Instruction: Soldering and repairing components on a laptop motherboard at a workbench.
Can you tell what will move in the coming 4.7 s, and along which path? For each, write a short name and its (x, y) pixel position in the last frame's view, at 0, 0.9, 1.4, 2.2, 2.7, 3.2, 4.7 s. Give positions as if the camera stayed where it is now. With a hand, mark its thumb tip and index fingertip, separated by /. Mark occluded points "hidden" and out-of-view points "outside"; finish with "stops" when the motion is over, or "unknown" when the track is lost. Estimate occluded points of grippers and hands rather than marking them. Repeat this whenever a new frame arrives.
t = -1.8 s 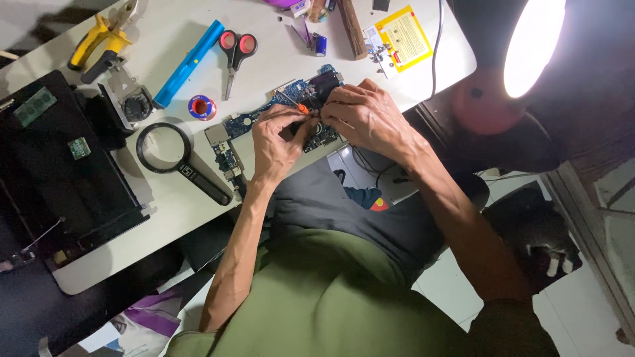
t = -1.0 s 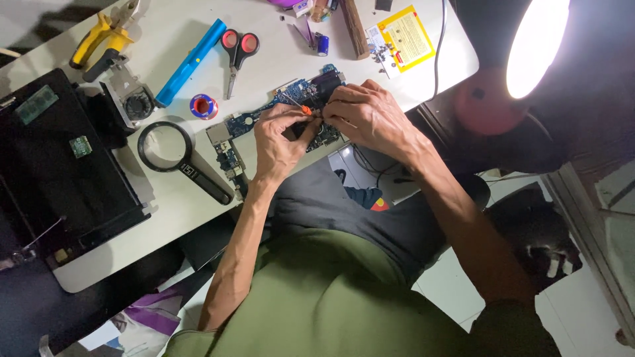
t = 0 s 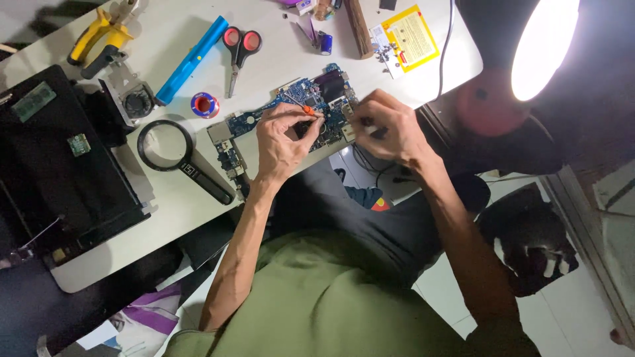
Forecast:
right hand: (352, 130)/(351, 123) (329, 122)/(333, 117) (330, 123)/(333, 119) (333, 119)/(334, 115) (377, 137)/(379, 133) (333, 126)/(331, 119) (340, 123)/(336, 115)

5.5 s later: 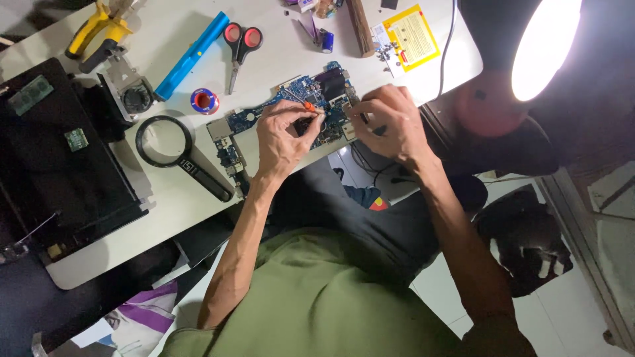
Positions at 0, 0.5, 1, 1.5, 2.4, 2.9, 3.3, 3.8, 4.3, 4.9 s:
orange soldering iron: hidden hidden hidden outside (435, 38) (396, 150) stops
right hand: (354, 122)/(353, 115) (385, 113)/(381, 130) (418, 148)/(402, 167) (398, 36)/outside (450, 63)/(448, 45) (415, 161)/(417, 148) (408, 163)/(419, 153) (407, 161)/(415, 151) stops

